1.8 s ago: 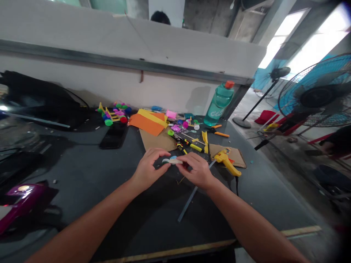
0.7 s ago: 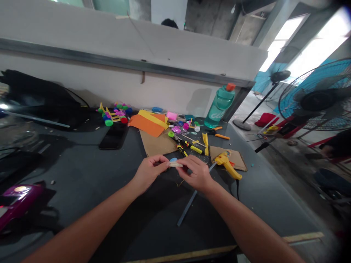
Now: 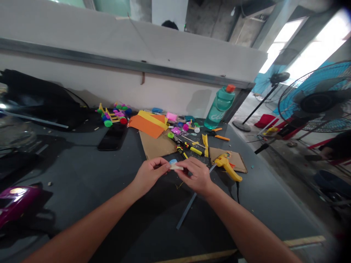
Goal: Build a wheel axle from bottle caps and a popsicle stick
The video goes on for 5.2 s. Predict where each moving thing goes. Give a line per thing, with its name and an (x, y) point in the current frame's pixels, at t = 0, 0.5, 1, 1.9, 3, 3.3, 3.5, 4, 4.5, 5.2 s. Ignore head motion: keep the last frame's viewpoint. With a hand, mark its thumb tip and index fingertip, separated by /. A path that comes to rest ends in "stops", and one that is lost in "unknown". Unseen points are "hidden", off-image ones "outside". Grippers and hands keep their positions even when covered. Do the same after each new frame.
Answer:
short wooden popsicle stick piece: (176, 167) (176, 168) (177, 167) (175, 164) (174, 166) (174, 165) (173, 165) (173, 158) (176, 156) (176, 156)
left hand: (172, 165)/(170, 169) (172, 165)/(170, 169) (171, 163)/(171, 169) (170, 162)/(170, 167) (170, 163)/(170, 169) (171, 163)/(170, 168) (170, 162)/(169, 168) (169, 156)/(168, 162) (172, 155)/(172, 160) (172, 154)/(172, 159)
right hand: (178, 170)/(174, 167) (178, 170)/(175, 167) (178, 170)/(174, 166) (178, 167)/(174, 162) (177, 167)/(175, 164) (178, 167)/(175, 166) (177, 166)/(174, 164) (176, 160)/(173, 157) (179, 157)/(177, 156) (179, 156)/(177, 154)

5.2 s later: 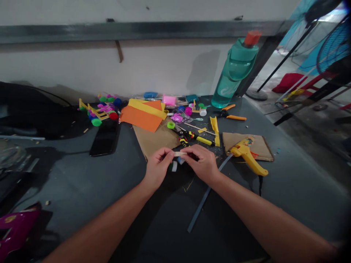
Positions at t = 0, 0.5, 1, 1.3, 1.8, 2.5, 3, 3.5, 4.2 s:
short wooden popsicle stick piece: (179, 154) (181, 156) (181, 157) (181, 155) (180, 156) (179, 153) (177, 150) (177, 153) (181, 161)
left hand: (174, 153)/(174, 158) (175, 154)/(176, 159) (176, 155)/(176, 160) (174, 154)/(176, 158) (175, 154)/(175, 160) (172, 151)/(174, 158) (179, 155)/(179, 159) (178, 156)/(176, 164) (181, 162)/(178, 169)
right hand: (183, 155)/(180, 153) (182, 157)/(180, 155) (183, 158)/(180, 157) (183, 156)/(180, 153) (182, 157)/(179, 155) (186, 155)/(182, 152) (182, 156)/(182, 155) (180, 161)/(181, 158) (178, 169)/(178, 155)

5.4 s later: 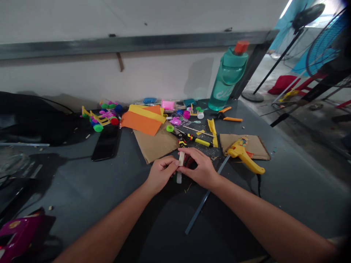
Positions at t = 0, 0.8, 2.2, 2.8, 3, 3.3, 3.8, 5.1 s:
short wooden popsicle stick piece: (182, 159) (180, 154) (173, 149) (175, 151) stops
yellow hot glue gun: (242, 153) (242, 153) (260, 134) (211, 154) (209, 157) stops
left hand: (180, 161)/(178, 173) (181, 160)/(182, 167) (173, 154)/(177, 158) (174, 156)/(176, 161) (173, 156)/(176, 162) (173, 156)/(175, 164) stops
right hand: (178, 167)/(178, 150) (181, 161)/(178, 141) (244, 151)/(245, 138) (205, 164)/(197, 167) (202, 166)/(195, 168) (201, 167)/(196, 169) (200, 166)/(196, 171) (201, 167)/(198, 174)

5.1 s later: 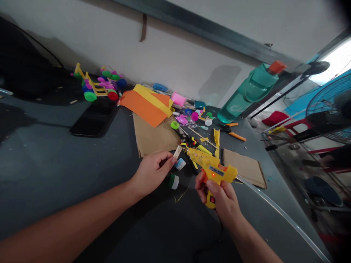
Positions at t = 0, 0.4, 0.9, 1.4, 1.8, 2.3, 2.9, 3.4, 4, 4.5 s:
short wooden popsicle stick piece: (178, 153) (176, 151) (177, 153) (171, 145) (169, 141) (170, 144) (214, 166) (236, 167) (242, 164) (246, 161)
yellow hot glue gun: (212, 169) (210, 171) (214, 167) (247, 164) (274, 159) (247, 172) (249, 163) (282, 176) (295, 175) (295, 175)
left hand: (176, 158)/(173, 167) (174, 157)/(175, 163) (175, 158)/(174, 166) (170, 149)/(171, 156) (170, 149)/(169, 154) (170, 152)/(170, 155) (214, 171)/(206, 173) (241, 173)/(223, 174) (242, 166)/(229, 173) (244, 159)/(232, 164)
right hand: (204, 179)/(197, 185) (202, 180)/(196, 186) (206, 177)/(199, 180) (230, 174)/(218, 166) (249, 155)/(241, 155) (241, 178)/(247, 173) (234, 162)/(237, 158) (253, 158)/(244, 152) (248, 171)/(245, 156) (250, 164)/(249, 160)

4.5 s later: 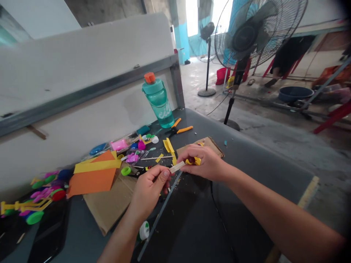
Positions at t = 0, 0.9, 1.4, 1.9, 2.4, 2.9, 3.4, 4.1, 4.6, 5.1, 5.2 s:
short wooden popsicle stick piece: (177, 167) (174, 167) (173, 166) (174, 168) (173, 169) (173, 168) (175, 168) (170, 172) (93, 247) (102, 241) (102, 245)
left hand: (171, 170)/(173, 176) (168, 172)/(170, 165) (167, 172)/(169, 164) (166, 173)/(169, 165) (162, 174)/(168, 166) (164, 173)/(168, 163) (164, 173)/(167, 162) (164, 180)/(168, 169) (80, 261)/(93, 255) (90, 256)/(98, 255) (92, 254)/(100, 255)
right hand: (181, 168)/(178, 164) (179, 168)/(177, 165) (177, 172)/(173, 162) (178, 167)/(177, 167) (178, 168)/(178, 168) (176, 174)/(173, 162) (179, 169)/(177, 167) (176, 173)/(174, 171) (102, 244)/(101, 240) (105, 243)/(104, 239) (107, 242)/(106, 238)

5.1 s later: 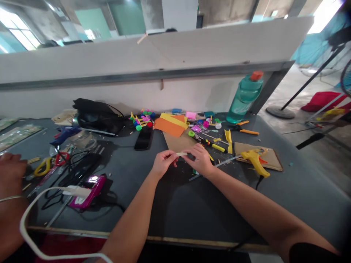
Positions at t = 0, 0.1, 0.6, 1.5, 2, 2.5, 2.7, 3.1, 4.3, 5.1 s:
short wooden popsicle stick piece: (182, 154) (180, 156) (183, 155) (180, 156) (197, 130) (200, 155) (199, 159) stops
green and white bottle cap wheel: (196, 171) (196, 171) (196, 171) (196, 171) (196, 171) (188, 165) (187, 162) stops
left hand: (178, 155)/(177, 159) (178, 156)/(177, 160) (180, 155)/(178, 158) (178, 156)/(174, 160) (182, 158)/(181, 161) (191, 168)/(191, 160) (188, 164)/(187, 157) (188, 165)/(189, 158) (188, 160)/(188, 159) (189, 162)/(188, 160)
right hand: (183, 156)/(181, 154) (183, 156)/(182, 155) (184, 156)/(184, 155) (182, 158)/(182, 157) (199, 134)/(199, 132) (202, 156)/(200, 154) (201, 160)/(199, 158) (200, 159)/(197, 156) (199, 161)/(196, 158) (198, 161)/(197, 160)

